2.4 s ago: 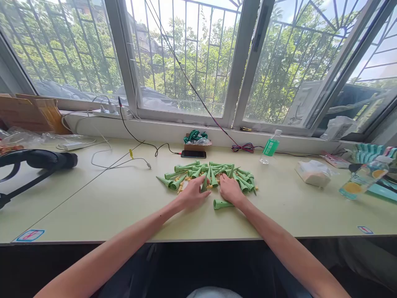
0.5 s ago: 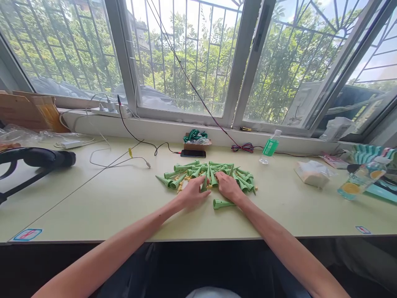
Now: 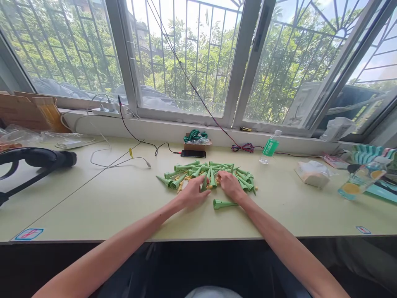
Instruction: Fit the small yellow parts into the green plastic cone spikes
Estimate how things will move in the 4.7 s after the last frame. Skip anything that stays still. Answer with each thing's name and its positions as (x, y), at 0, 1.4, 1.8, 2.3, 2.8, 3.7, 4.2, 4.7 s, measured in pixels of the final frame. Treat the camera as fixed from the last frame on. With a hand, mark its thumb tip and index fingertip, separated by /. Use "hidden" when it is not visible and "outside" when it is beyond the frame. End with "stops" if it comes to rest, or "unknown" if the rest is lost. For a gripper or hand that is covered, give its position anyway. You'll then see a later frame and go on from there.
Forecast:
small yellow part: (217, 178) (216, 177) (215, 180) (215, 180) (215, 179) (214, 186) stops
right hand: (222, 178)/(219, 180) (217, 178)/(218, 177) (214, 181)/(214, 183) (215, 180)/(214, 181) (216, 180)/(215, 182) (217, 189)/(218, 189) stops

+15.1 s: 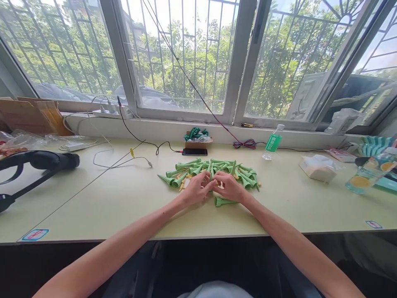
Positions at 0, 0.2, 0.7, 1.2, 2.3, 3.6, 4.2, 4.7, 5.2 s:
green plastic cone spike: (211, 180) (212, 179) (247, 153) (236, 158) (235, 162) stops
green plastic cone spike: (225, 202) (225, 202) (225, 202) (225, 202) (227, 203) (201, 176) (206, 184) (210, 182) (210, 181)
left hand: (216, 181)/(211, 181) (216, 181)/(213, 181) (214, 178)/(212, 182) (215, 181)/(213, 186) (223, 204)/(221, 197) (212, 175)/(209, 177) (216, 188)/(211, 187) (214, 187)/(214, 179) (211, 189)/(214, 185)
right hand: (211, 186)/(214, 188) (211, 185)/(216, 188) (242, 156)/(242, 159) (234, 162)/(236, 165) (218, 177)/(218, 180) (218, 176)/(217, 178) (217, 177)/(221, 182) (216, 181)/(219, 185) (216, 177)/(215, 182)

